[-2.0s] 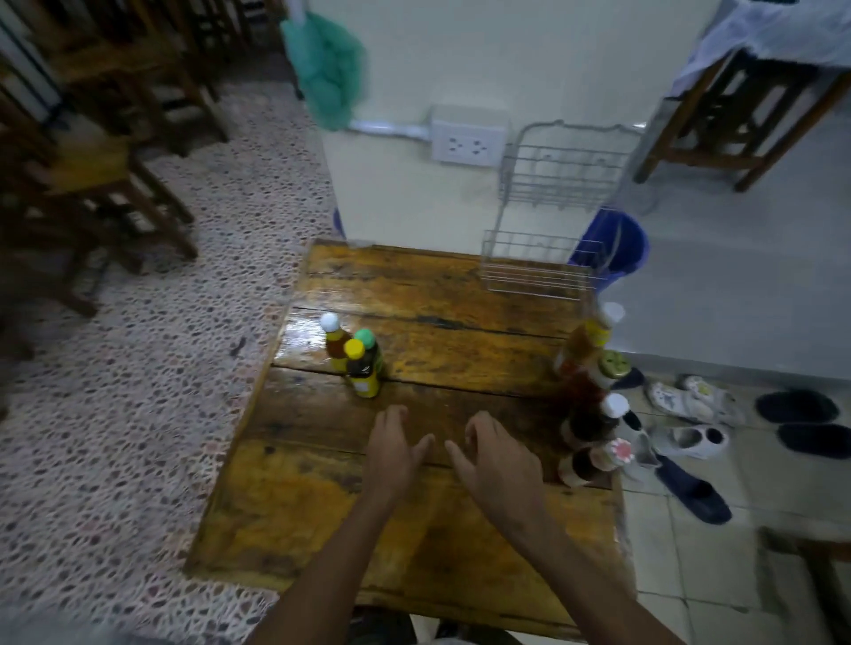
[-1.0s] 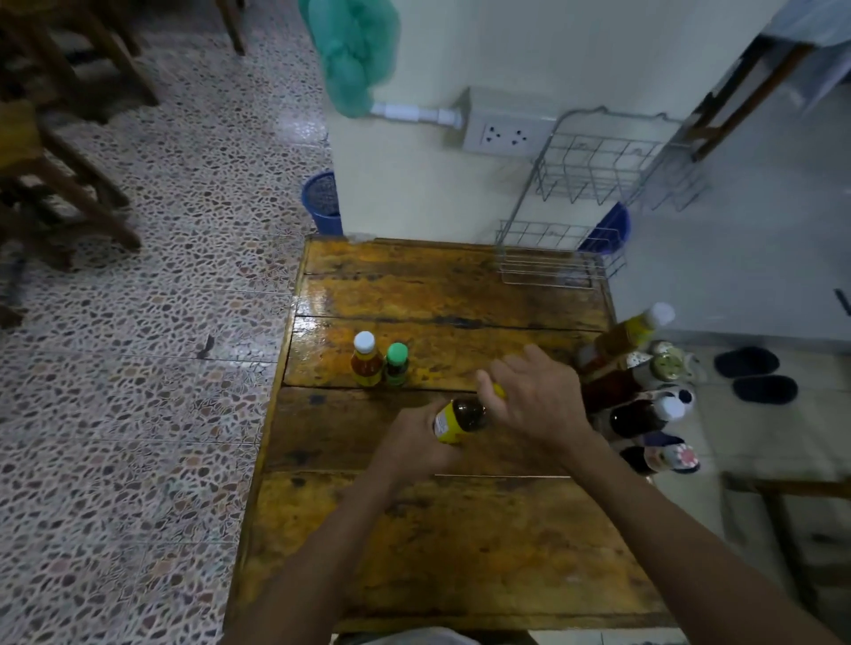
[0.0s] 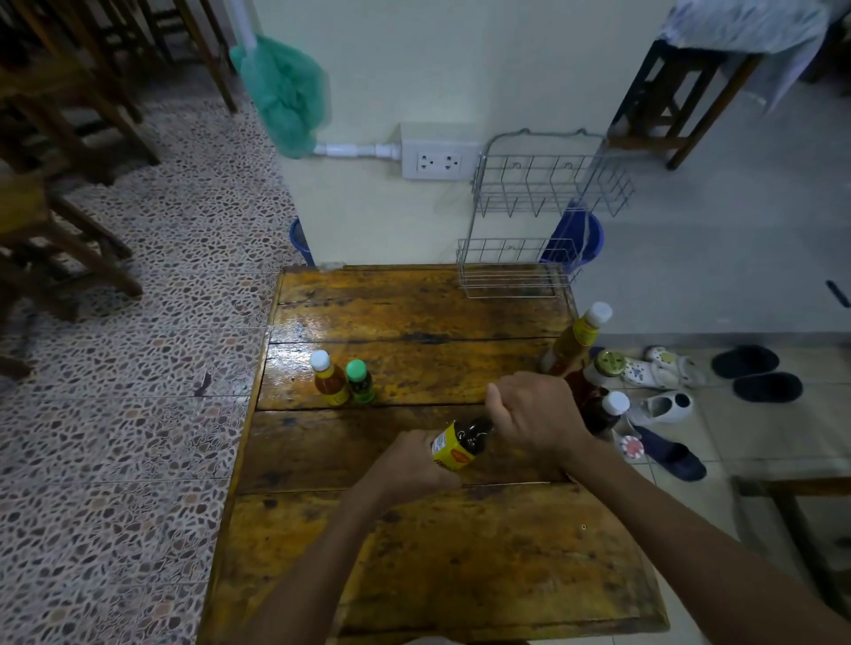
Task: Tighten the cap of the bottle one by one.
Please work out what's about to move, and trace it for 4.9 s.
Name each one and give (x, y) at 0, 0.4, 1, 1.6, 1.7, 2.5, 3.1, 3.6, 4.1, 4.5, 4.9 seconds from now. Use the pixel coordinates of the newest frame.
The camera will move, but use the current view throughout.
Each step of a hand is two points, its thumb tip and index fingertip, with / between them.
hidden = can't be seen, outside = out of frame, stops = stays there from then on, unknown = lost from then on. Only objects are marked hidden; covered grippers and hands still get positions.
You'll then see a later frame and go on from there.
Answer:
dark sauce bottle with yellow cap: (461, 442) (453, 454) (442, 448) (454, 464) (463, 457) (542, 436) (548, 435) stops
small orange sauce bottle with white cap: (328, 379) (328, 379) (328, 379) (328, 379) (328, 379) (328, 379) (328, 379) (319, 376) (313, 406) (345, 419) (351, 432)
left hand: (460, 484)/(449, 470) (441, 483)/(427, 464) (435, 487)/(427, 468) (436, 474)/(430, 448) (449, 471)/(443, 437) (555, 442)/(549, 434) (514, 452)/(481, 421) (320, 417)/(299, 407) (332, 417)/(311, 398) (345, 441)/(320, 411) (360, 456)/(344, 429)
right hand: (493, 380)/(512, 410) (499, 413)/(503, 426) (472, 393)/(492, 424) (503, 443)/(503, 444) (510, 436)/(509, 424) (553, 430)/(560, 410) (498, 397)/(511, 382) (305, 368)/(308, 341) (291, 383)/(313, 381) (362, 384)/(367, 385) (346, 413)/(366, 408)

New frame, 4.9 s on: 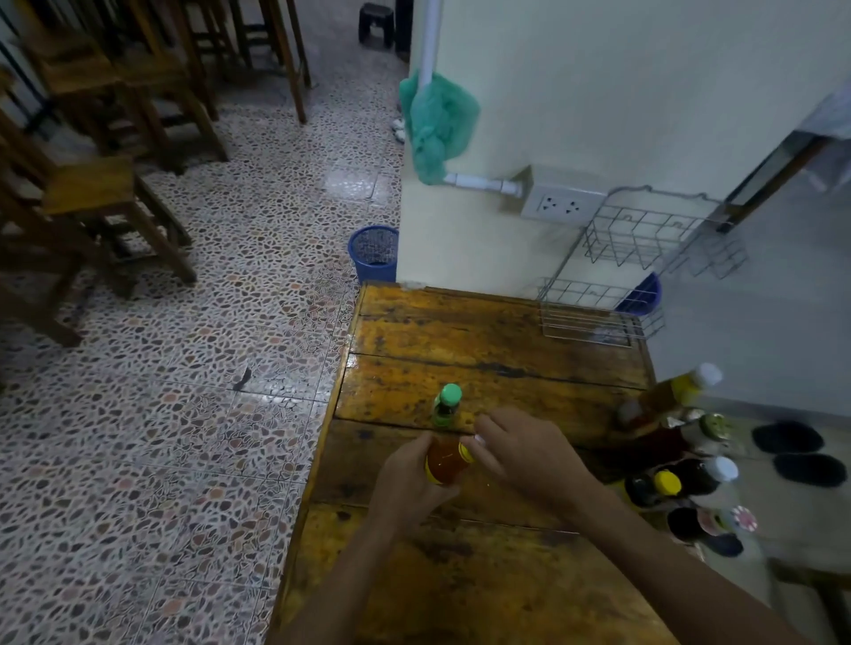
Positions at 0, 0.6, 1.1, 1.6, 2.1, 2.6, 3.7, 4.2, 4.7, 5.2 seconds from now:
small orange sauce bottle with white cap: (448, 457) (486, 494) (478, 498) (506, 507) (601, 489) (606, 488) (612, 485) stops
small dark bottle with green cap: (445, 404) (445, 404) (445, 404) (445, 404) (445, 404) (445, 404) (438, 414) (491, 418) (504, 447) (517, 426)
left hand: (462, 484)/(445, 454) (481, 519)/(464, 475) (478, 531)/(459, 460) (508, 532)/(489, 476) (617, 508)/(598, 483) (614, 507)/(600, 482) (459, 419)/(453, 400) (514, 434)/(501, 414) (511, 467)/(498, 438) (536, 438)/(532, 413)
right hand: (468, 440)/(485, 437) (538, 484)/(536, 466) (514, 479)/(537, 489) (544, 496)/(545, 470) (611, 482)/(620, 463) (631, 487)/(625, 458) (446, 410)/(445, 384) (496, 385)/(509, 393) (527, 410)/(537, 426) (536, 393)/(550, 406)

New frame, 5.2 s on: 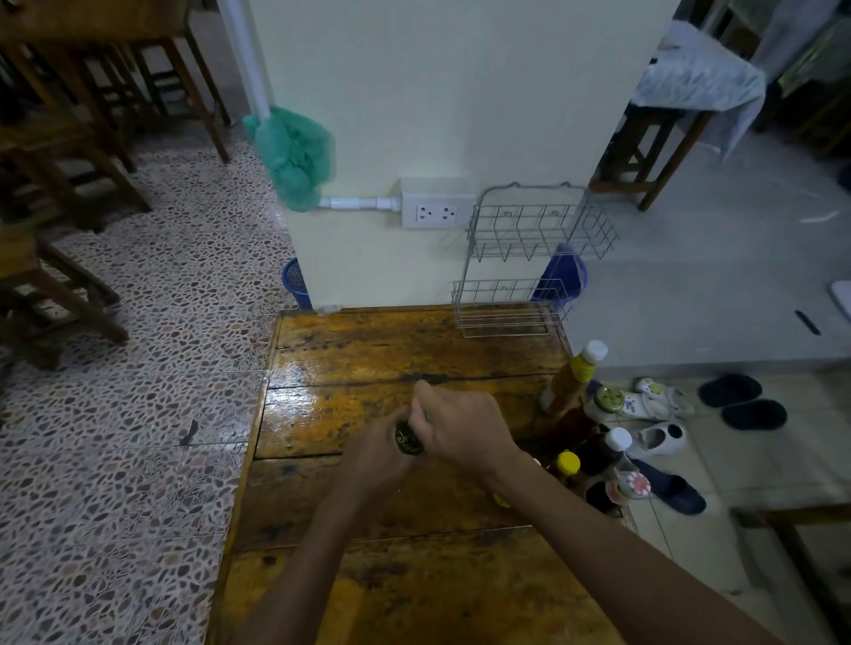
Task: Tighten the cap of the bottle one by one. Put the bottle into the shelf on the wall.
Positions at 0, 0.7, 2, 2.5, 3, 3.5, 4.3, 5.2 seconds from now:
small dark bottle with green cap: (410, 436) (406, 423) (446, 432) (485, 434) (488, 446) (499, 447) stops
tall yellow-brown sauce bottle with white cap: (570, 379) (570, 379) (570, 379) (570, 379) (570, 379) (570, 379) (581, 357) (534, 161)
left hand: (432, 445)/(428, 420) (436, 444)/(433, 427) (460, 445)/(451, 416) (499, 448)/(491, 415) (483, 454)/(495, 426) (499, 389)/(499, 366) (588, 382)/(573, 362) (536, 182)/(521, 169)
right hand: (414, 401)/(429, 412) (399, 406)/(419, 401) (446, 425)/(449, 404) (485, 422)/(495, 409) (492, 440)/(506, 423) (567, 336)/(570, 325) (585, 347)/(588, 332) (532, 144)/(543, 125)

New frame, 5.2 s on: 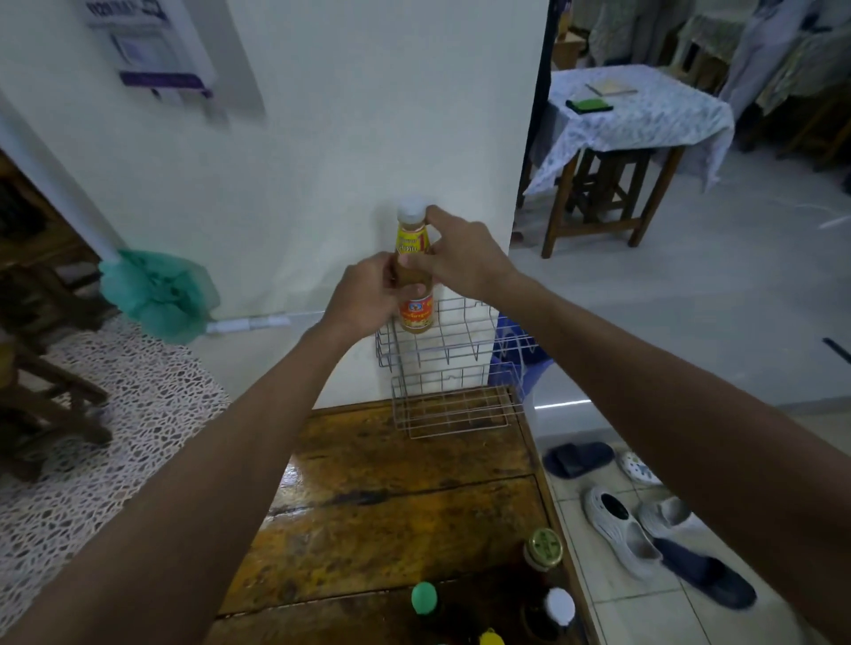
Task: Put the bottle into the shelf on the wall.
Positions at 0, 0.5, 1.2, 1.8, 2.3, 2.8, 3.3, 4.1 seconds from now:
tall yellow-brown sauce bottle with white cap: (415, 271) (387, 284) (387, 284) (389, 293) stops
red ketchup bottle with gold cap: (536, 557) (536, 557) (536, 557) (536, 557) (537, 543) (522, 445) (473, 215) (426, 277)
left hand: (422, 292)/(407, 277) (395, 304)/(376, 284) (397, 303)/(372, 268) (509, 511)/(502, 471) (570, 563)/(565, 527) (565, 416)/(568, 394) (502, 133)/(503, 87) (442, 237)/(437, 201)
right hand: (401, 258)/(418, 233) (375, 274)/(389, 250) (380, 296)/(397, 260) (537, 490)/(528, 459) (557, 576)/(536, 547) (541, 473)/(521, 441) (475, 272)/(481, 207) (423, 312)/(437, 277)

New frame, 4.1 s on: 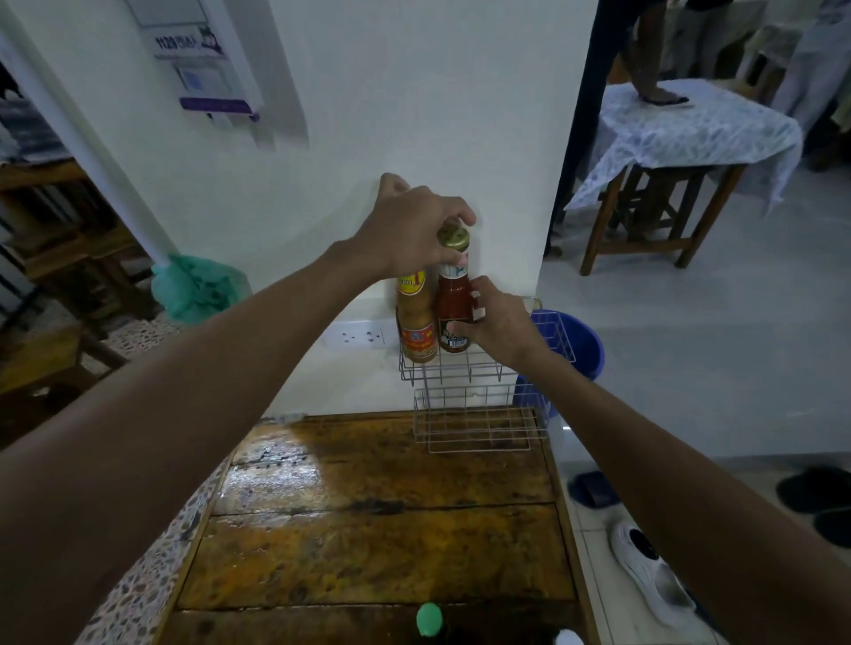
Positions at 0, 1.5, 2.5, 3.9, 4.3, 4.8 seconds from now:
small orange sauce bottle with white cap: outside outside outside outside outside (434, 613)
small dark bottle with green cap: (431, 625) (431, 625) (431, 625) (430, 630) (398, 598) (366, 618)
left hand: (470, 257)/(468, 220) (451, 279)/(458, 245) (444, 286)/(450, 237) outside/(436, 603) (408, 617)/(400, 584) (380, 636)/(370, 599)
right hand: (448, 329)/(465, 294) (455, 342)/(470, 303) (458, 345)/(473, 301) (472, 627)/(436, 593) outside (434, 596)/(420, 576)

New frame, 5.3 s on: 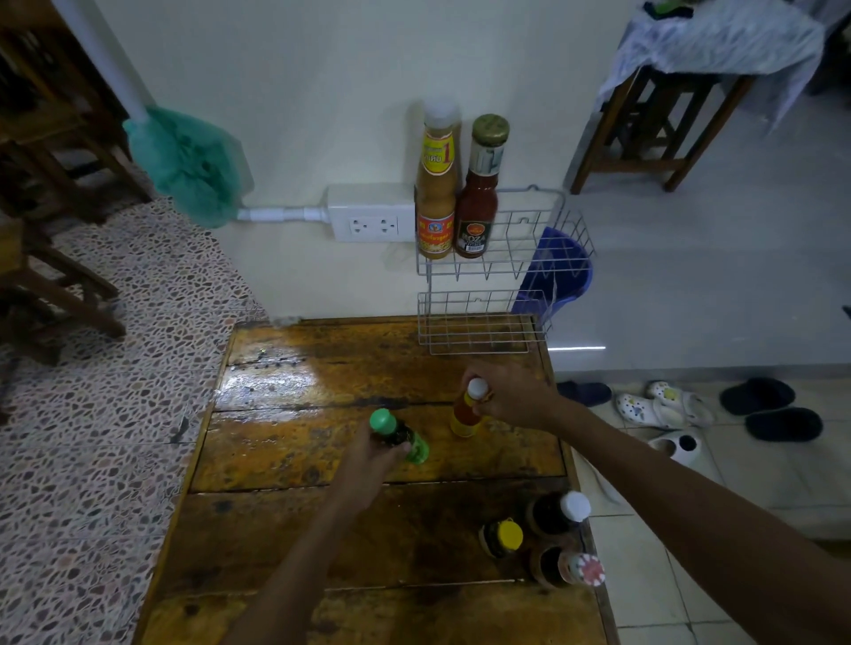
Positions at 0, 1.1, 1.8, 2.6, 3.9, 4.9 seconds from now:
dark sauce bottle with yellow cap: (500, 537) (500, 537) (500, 537) (500, 537) (507, 516) (488, 305)
small orange sauce bottle with white cap: (468, 408) (476, 305) (454, 299) (453, 300) (448, 289) (448, 289)
small dark bottle with green cap: (399, 436) (424, 304) stops
dark sauce bottle with white cap: (557, 512) (557, 512) (557, 512) (557, 512) (556, 498) (538, 306)
left hand: (407, 448)/(396, 424) (432, 317)/(422, 292) (430, 312)/(423, 289) (431, 314)/(425, 289) (520, 544)/(510, 494) (495, 322)/(479, 289)
right hand: (475, 414)/(469, 388) (474, 322)/(479, 295) (451, 310)/(461, 277) (453, 310)/(461, 289) (564, 524)/(550, 478) (525, 321)/(542, 290)

